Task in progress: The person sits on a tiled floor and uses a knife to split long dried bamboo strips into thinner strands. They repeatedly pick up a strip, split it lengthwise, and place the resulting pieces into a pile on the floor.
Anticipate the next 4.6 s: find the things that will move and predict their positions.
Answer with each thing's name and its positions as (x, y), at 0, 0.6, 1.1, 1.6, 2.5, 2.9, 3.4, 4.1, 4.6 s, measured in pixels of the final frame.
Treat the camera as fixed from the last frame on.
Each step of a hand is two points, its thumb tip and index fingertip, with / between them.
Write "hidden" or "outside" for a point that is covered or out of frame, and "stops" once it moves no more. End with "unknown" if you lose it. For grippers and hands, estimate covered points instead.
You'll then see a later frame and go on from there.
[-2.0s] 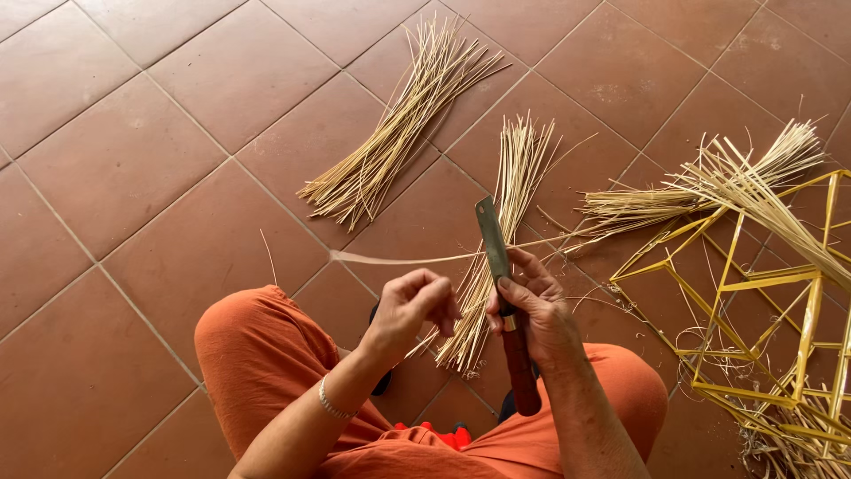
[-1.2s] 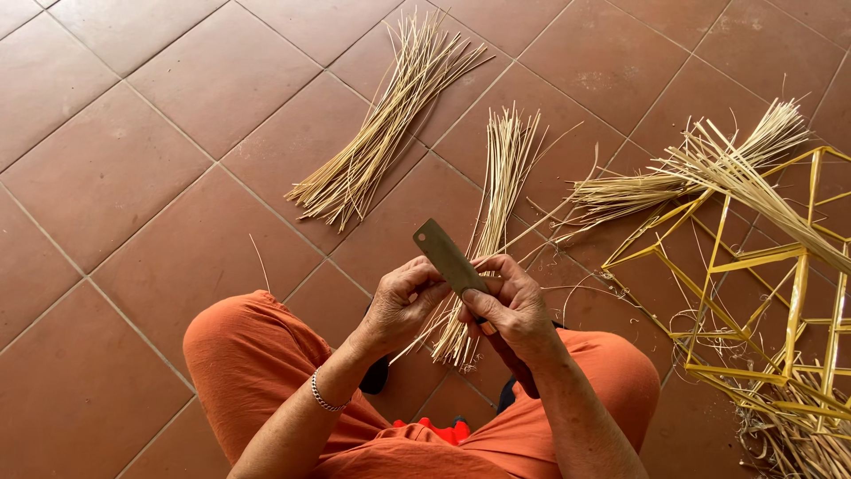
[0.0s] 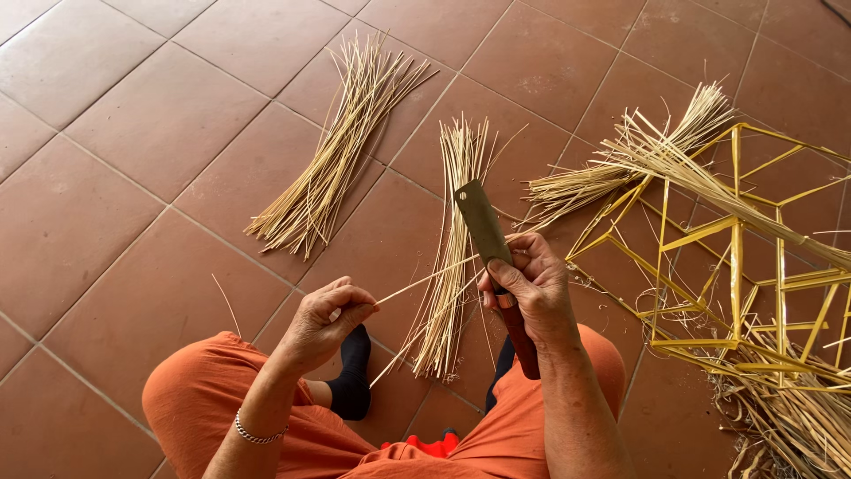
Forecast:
knife with wooden handle: (500, 279) (530, 273) (564, 269) (487, 322) hidden hidden hidden (421, 321) (451, 285)
thin bamboo strip: (459, 263) (459, 269) (446, 273) (376, 291) (260, 392) (326, 370) (306, 441) (353, 293) (371, 267)
left hand: (372, 309)/(372, 308) (345, 310)/(347, 309) (331, 310)/(334, 309) (406, 283)/(404, 278) (398, 267)/(396, 262) (442, 267)/(443, 261) (407, 323)/(417, 320) (383, 314)/(395, 309) (365, 342)/(376, 342)
right hand: (496, 261)/(501, 249) (525, 256)/(531, 243) (570, 246)/(574, 237) (482, 307)/(485, 237) unknown

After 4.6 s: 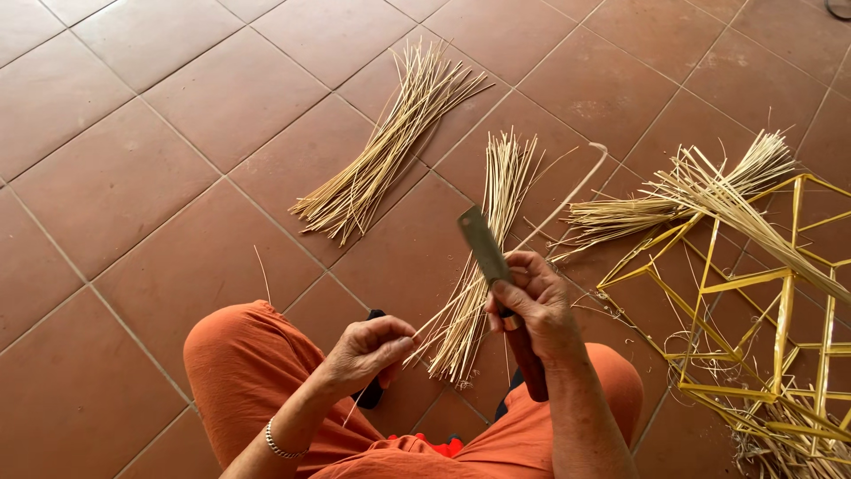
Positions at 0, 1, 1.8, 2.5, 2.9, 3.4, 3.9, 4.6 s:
knife with wooden handle: (505, 303) (592, 273) (630, 268) (507, 314) (511, 302) (529, 289) (571, 288) (568, 288)
thin bamboo strip: (479, 282) (388, 17) (416, 70) stops
long bamboo strip: (481, 308) (481, 308) (525, 262) (554, 209) (575, 258) (589, 271) (570, 287) (537, 279)
left hand: (407, 342)/(417, 344) (369, 177)/(360, 171) (430, 302)/(425, 305) (449, 288)/(453, 284) (450, 290)/(453, 287) (442, 262)/(439, 261) (428, 242)/(429, 240) (464, 246)/(458, 244)
right hand: (500, 283)/(499, 266) (592, 255)/(600, 230) (634, 251)/(643, 234) (500, 292)/(494, 261) (505, 285)/(504, 266) (526, 271)/(526, 256) (578, 269)/(585, 257) (577, 270)/(583, 255)

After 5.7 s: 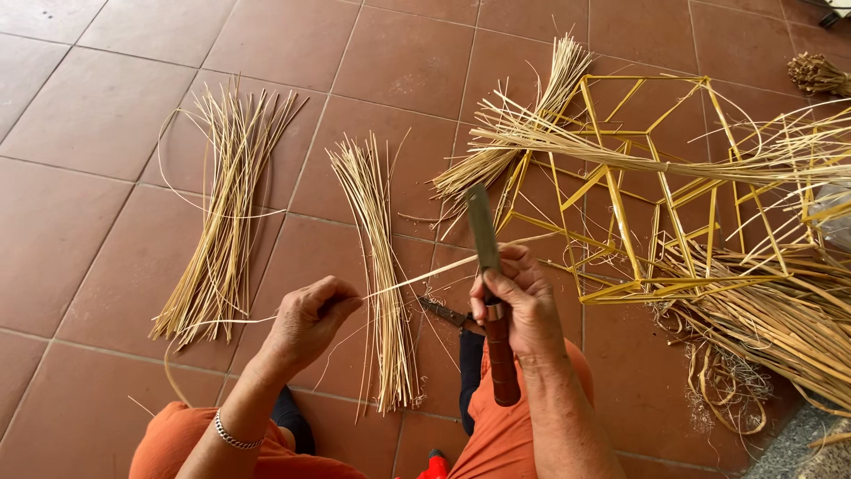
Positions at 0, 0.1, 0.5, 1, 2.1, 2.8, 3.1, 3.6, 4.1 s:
knife with wooden handle: (492, 293) (509, 287) (548, 273) (466, 308) (501, 302) (518, 300) (470, 308) (551, 272) (429, 339)
long bamboo strip: (392, 287) (379, 289) (338, 282) (466, 258) (466, 272) (425, 248) (482, 244) (508, 240) (483, 238)
left hand: (358, 303)/(353, 299) (351, 304)/(346, 300) (336, 287)/(335, 286) (381, 301)/(391, 311) (360, 326)/(361, 334) (355, 299)/(361, 307) (389, 301)/(397, 306) (355, 322)/(359, 322) (382, 319)/(388, 319)
right hand: (494, 272)/(492, 252) (507, 266)/(504, 247) (555, 251)/(554, 236) (457, 289)/(453, 261) (500, 283)/(493, 255) (515, 276)/(507, 245) (459, 286)/(447, 258) (557, 244)/(545, 214) (416, 322)/(403, 298)

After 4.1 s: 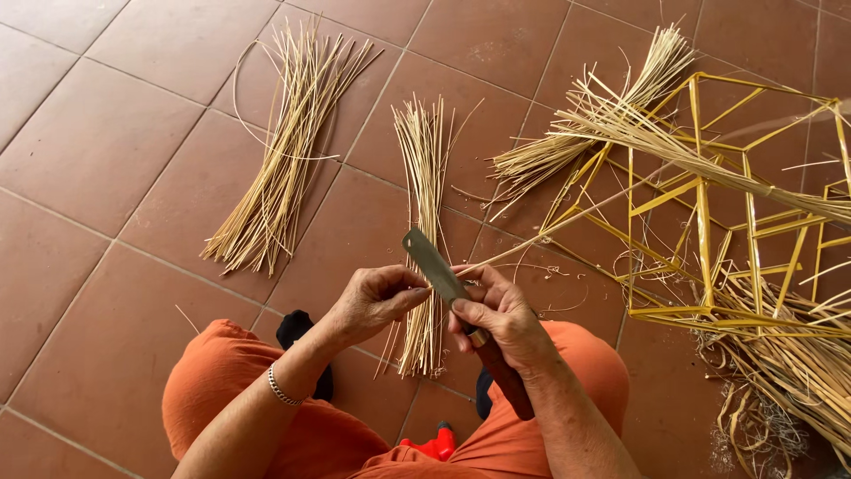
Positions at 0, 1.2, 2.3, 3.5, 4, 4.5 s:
knife with wooden handle: (468, 323) (476, 322) (562, 301) (573, 298) (587, 301) (648, 308)
long bamboo strip: (545, 234) (612, 200) (521, 260) (434, 257) (404, 255) (255, 178)
left hand: (423, 293)/(427, 294) (419, 301)/(424, 306) (346, 290)/(347, 296) (285, 263)/(283, 266) (254, 256)/(252, 256) (212, 225)/(213, 222)
right hand: (459, 303)/(449, 276) (467, 302)/(459, 282) (569, 279)/(567, 254) (583, 276)/(584, 252) (600, 279)/(601, 255) (677, 286)/(676, 264)

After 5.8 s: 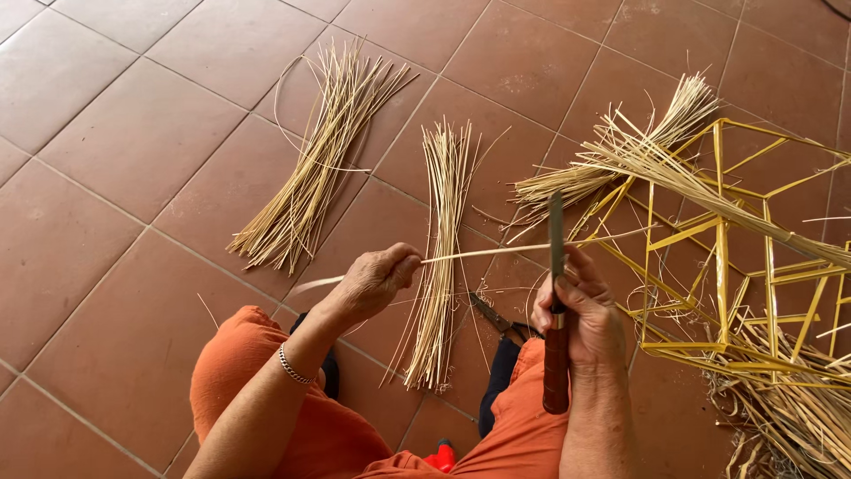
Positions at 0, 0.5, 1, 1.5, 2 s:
knife with wooden handle: (557, 303) (482, 325) (517, 319) (557, 314) (598, 316)
long bamboo strip: (465, 254) (491, 271) (472, 279) (475, 276) (465, 276)
left hand: (420, 263)/(423, 260) (449, 288)/(449, 286) (429, 295)/(427, 292) (400, 292)/(400, 292) (365, 288)/(364, 287)
right hand: (563, 283)/(559, 247) (474, 301)/(474, 281) (518, 296)/(514, 272) (565, 291)/(562, 263) (614, 297)/(611, 272)

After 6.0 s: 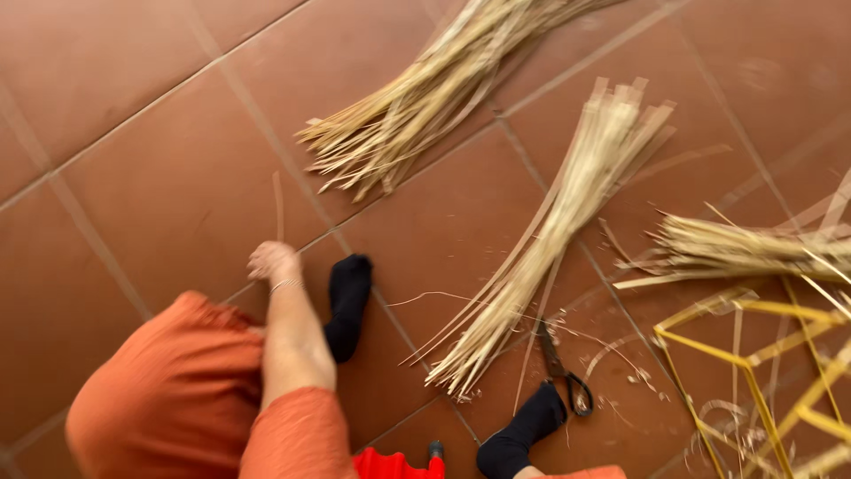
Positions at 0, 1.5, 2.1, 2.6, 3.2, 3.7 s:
thin loose bamboo strand: (279, 239) (385, 209) (374, 206) stops
pale bamboo strip: hidden hidden hidden hidden (534, 296) (588, 388)
left hand: (277, 250)/(256, 251) (392, 232)/(389, 205) (491, 301)/(489, 301) (525, 323)/(511, 319) (526, 334)/(525, 334) (470, 455)/(472, 452)
right hand: outside/(752, 421) outside outside outside outside outside/(575, 450)

